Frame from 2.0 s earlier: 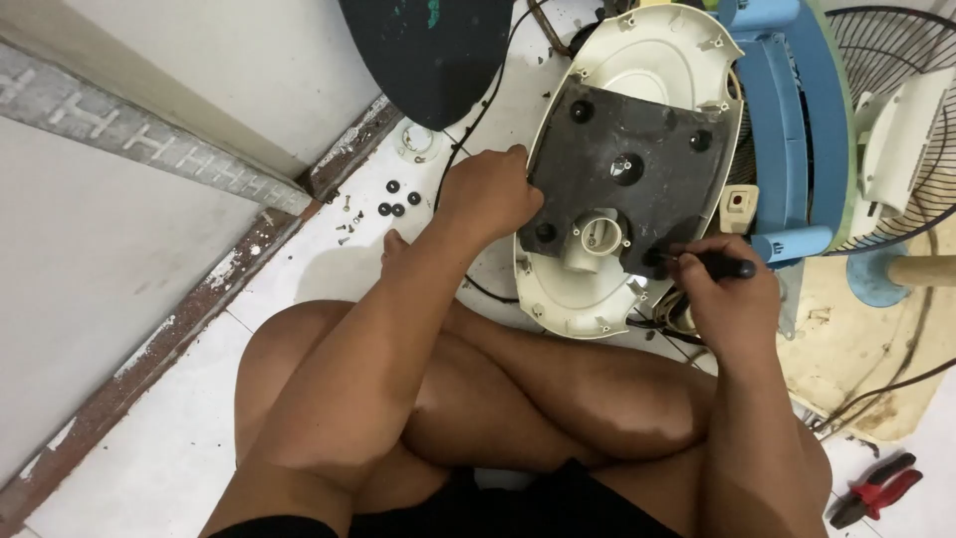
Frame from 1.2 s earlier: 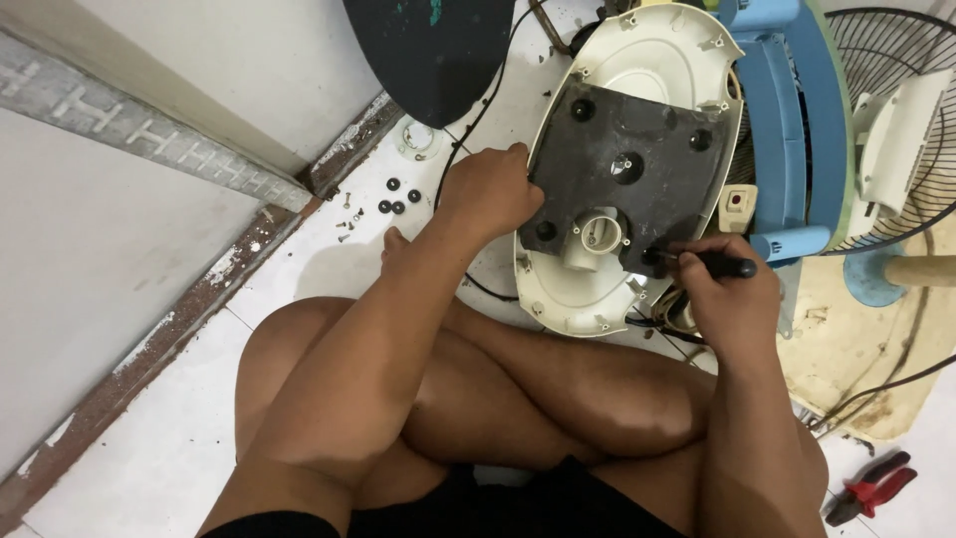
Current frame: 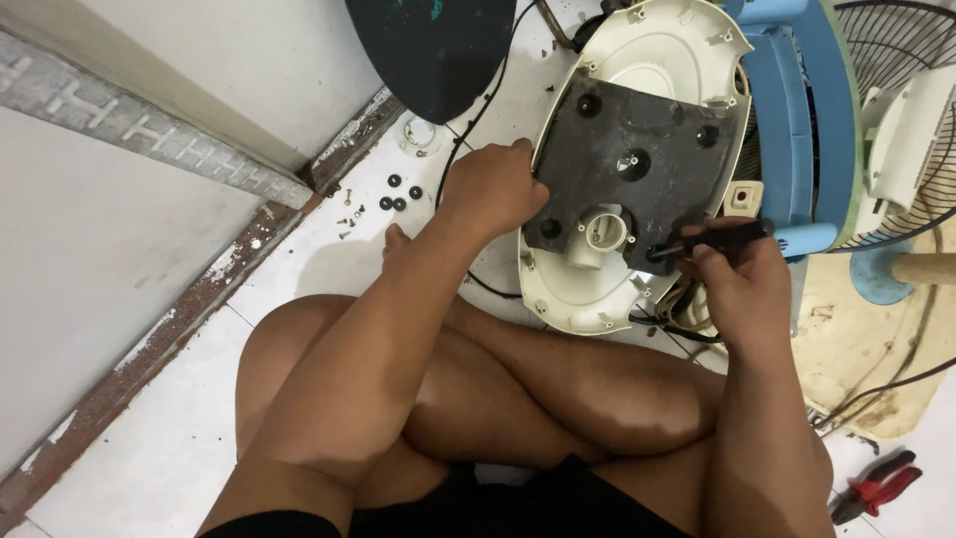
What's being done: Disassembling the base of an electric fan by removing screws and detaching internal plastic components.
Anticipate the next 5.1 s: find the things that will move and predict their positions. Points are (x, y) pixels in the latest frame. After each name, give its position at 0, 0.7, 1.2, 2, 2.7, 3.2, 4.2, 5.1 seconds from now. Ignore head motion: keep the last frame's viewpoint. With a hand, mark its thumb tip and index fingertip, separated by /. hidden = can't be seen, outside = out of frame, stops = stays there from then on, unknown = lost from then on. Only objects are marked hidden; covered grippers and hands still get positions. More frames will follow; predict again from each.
black-handled screwdriver: (721, 239) (727, 253) (841, 216) (662, 77) (674, 69) (667, 88) (654, 103) (656, 91)
reversible metal screwdriver shaft: (671, 250) (671, 249) (722, 206) (614, 90) (614, 94) (610, 96) (611, 97) (600, 98)
left hand: (526, 191)/(517, 180) (526, 190)/(518, 177) (527, 186)/(520, 161) (530, 183)/(529, 158) (532, 183)/(532, 161) (531, 176)/(534, 136) (533, 182)/(530, 161) (538, 175)/(532, 142)
right hand: (707, 253)/(716, 228) (705, 260)/(711, 244) (808, 219)/(831, 193) (641, 92)/(647, 72) (653, 86)/(660, 66) (644, 96)/(660, 80) (672, 133)/(642, 111) (653, 95)/(646, 54)

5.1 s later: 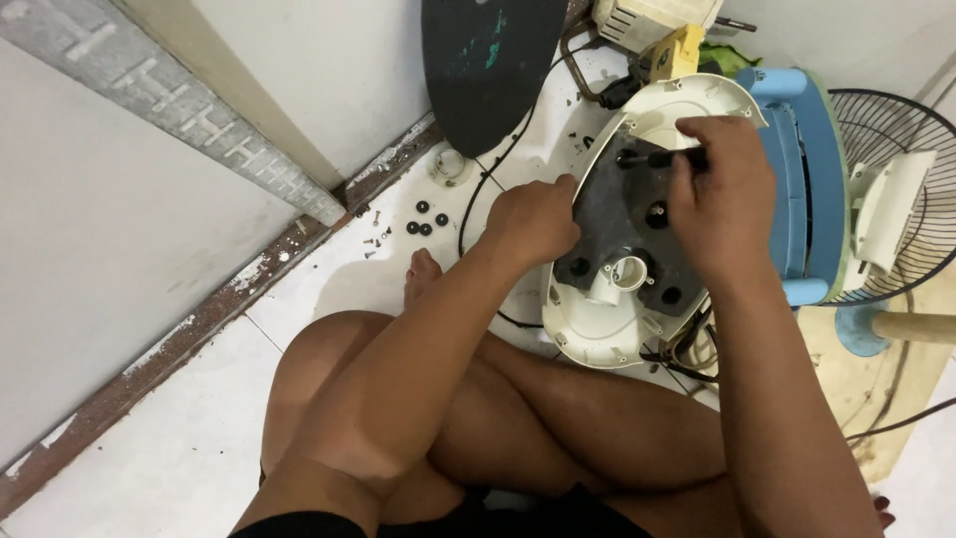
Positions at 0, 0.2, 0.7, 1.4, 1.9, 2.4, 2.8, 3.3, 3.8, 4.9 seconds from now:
black-handled screwdriver: (687, 158) (678, 167) (697, 168) (697, 162) (692, 144) (697, 141) (699, 138) (686, 142) (753, 131) (783, 216)
reversible metal screwdriver shaft: (636, 158) (633, 162) (640, 159) (644, 159) (649, 152) (654, 151) (647, 154) (634, 158) (662, 146) (738, 199)
left hand: (566, 218)/(560, 187) (563, 219)/(561, 187) (561, 225)/(563, 207) (561, 224)/(563, 207) (562, 224)/(565, 206) (564, 224)/(566, 206) (564, 224)/(568, 208) (561, 209)/(560, 207) (557, 215)/(559, 209) (551, 223)/(550, 210)
right hand: (683, 161)/(682, 128) (655, 168)/(658, 141) (692, 171)/(698, 147) (703, 166)/(705, 147) (709, 135)/(709, 119) (705, 131)/(714, 118) (693, 127)/(671, 129) (670, 138)/(655, 138) (746, 121)/(727, 122) (768, 206)/(766, 206)

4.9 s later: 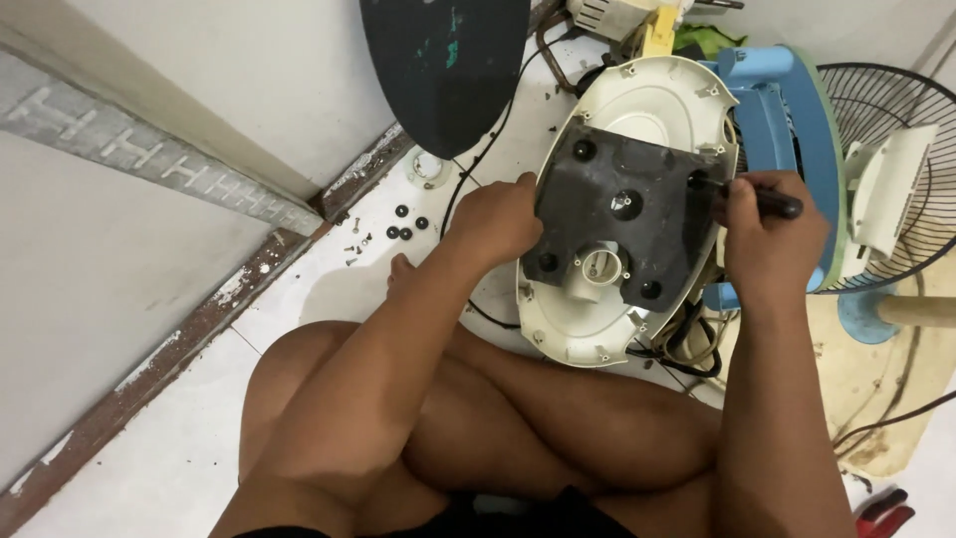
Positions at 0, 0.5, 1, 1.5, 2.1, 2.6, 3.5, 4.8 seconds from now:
black-handled screwdriver: (759, 197) (793, 200) (760, 204) (760, 194) (770, 188) (766, 195) (770, 208) (770, 199)
left hand: (522, 220)/(523, 207) (520, 222)/(519, 211) (519, 221)/(516, 211) (518, 223)/(516, 211) (518, 222)/(515, 211) (526, 221)/(511, 194) (536, 188)/(526, 160) (533, 194)/(526, 169)
right hand: (742, 187)/(741, 188) (780, 186)/(775, 188) (736, 195)/(756, 194) (742, 207)/(760, 191) (778, 207)/(795, 160) (767, 204)/(806, 160) (749, 206)/(785, 190) (763, 192)/(764, 185)

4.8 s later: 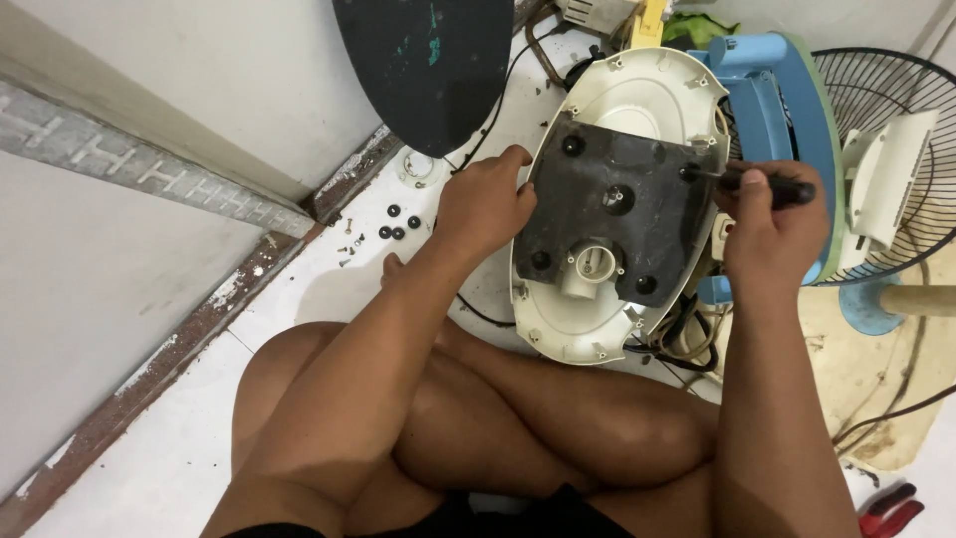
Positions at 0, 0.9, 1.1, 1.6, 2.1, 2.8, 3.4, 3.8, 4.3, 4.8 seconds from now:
black-handled screwdriver: (765, 185) (788, 205) (769, 208) (637, 218) (625, 217) (609, 214) (617, 216) (661, 205) (673, 202) (793, 186)
reversible metal screwdriver shaft: (707, 173) (650, 199) (629, 157) (528, 151) (545, 165) (560, 172) (572, 177) (595, 196) (606, 208) (715, 172)
left hand: (525, 189)/(518, 164) (589, 214)/(592, 207) (585, 207)/(600, 188) (559, 163)/(572, 157) (583, 196)/(591, 187) (586, 179)/(581, 174) (579, 174)/(585, 183) (606, 204)/(612, 193) (612, 215)/(623, 193) (588, 207)/(589, 181)
right hand: (757, 178)/(758, 172) (819, 189)/(781, 190) (777, 199)/(767, 195) (644, 232)/(647, 209) (649, 228)/(643, 206) (627, 234)/(630, 208) (632, 235)/(639, 209) (691, 205)/(691, 178) (689, 205)/(677, 195) (777, 205)/(826, 171)

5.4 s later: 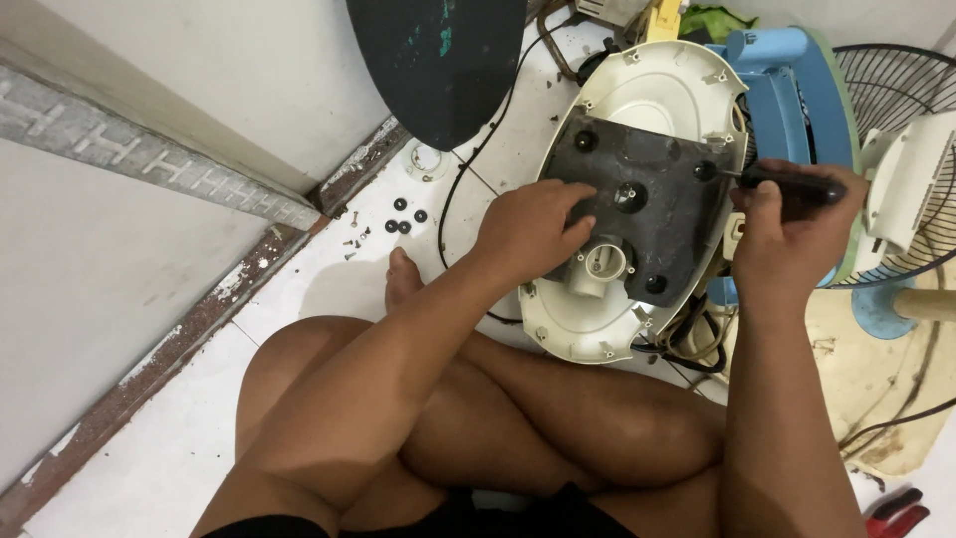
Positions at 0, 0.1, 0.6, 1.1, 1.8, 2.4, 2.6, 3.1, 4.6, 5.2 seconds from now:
black-handled screwdriver: (789, 184) (776, 182) (819, 183) (760, 198) (803, 205) (792, 183) (794, 193) (850, 203) (784, 192) (876, 201)
reversible metal screwdriver shaft: (726, 173) (722, 172) (732, 172) (716, 179) (736, 171) (730, 175) (728, 176) (760, 174) (727, 177) (779, 172)
left hand: (582, 223)/(585, 195) (581, 224)/(584, 195) (569, 238)/(584, 194) (572, 240)/(586, 193) (574, 236)/(586, 194) (572, 236)/(588, 196) (559, 236)/(587, 195) stops
right hand: (769, 192)/(809, 172) (758, 193)/(797, 172) (811, 184)/(844, 176) (742, 207)/(772, 185) (779, 211)/(824, 193) (784, 178)/(811, 178) (788, 187)/(815, 188) (846, 192)/(894, 192) (771, 189)/(808, 179) (867, 198)/(907, 191)

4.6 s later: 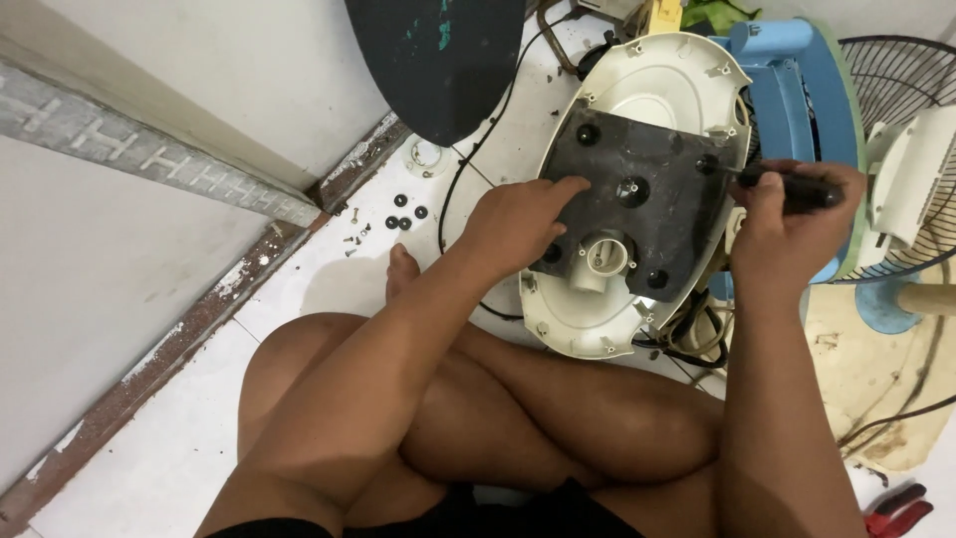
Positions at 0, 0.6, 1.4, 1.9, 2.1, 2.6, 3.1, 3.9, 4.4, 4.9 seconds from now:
black-handled screwdriver: (786, 185) (879, 193) (807, 191) (865, 244) (803, 297) (757, 282) (759, 283) (729, 294) stops
reversible metal screwdriver shaft: (727, 170) (780, 165) (722, 171) (754, 234) (713, 276) (682, 266) (685, 268) (678, 280) stops
left hand: (555, 231)/(579, 184) (556, 231)/(579, 185) (560, 228)/(573, 168) (582, 233)/(608, 209) (576, 226)/(608, 187) (462, 221)/(483, 204) (460, 228)/(471, 224) (609, 275)/(636, 227) (581, 264)/(618, 222) (577, 265)/(620, 224)
right hand: (772, 182)/(810, 172) (870, 191)/(910, 183) (797, 194)/(836, 174) (846, 253)/(885, 226) (797, 296)/(827, 279) (746, 285)/(779, 269) (745, 285)/(774, 267) (711, 295)/(727, 280) (715, 292)/(726, 279) (708, 283)/(718, 276)

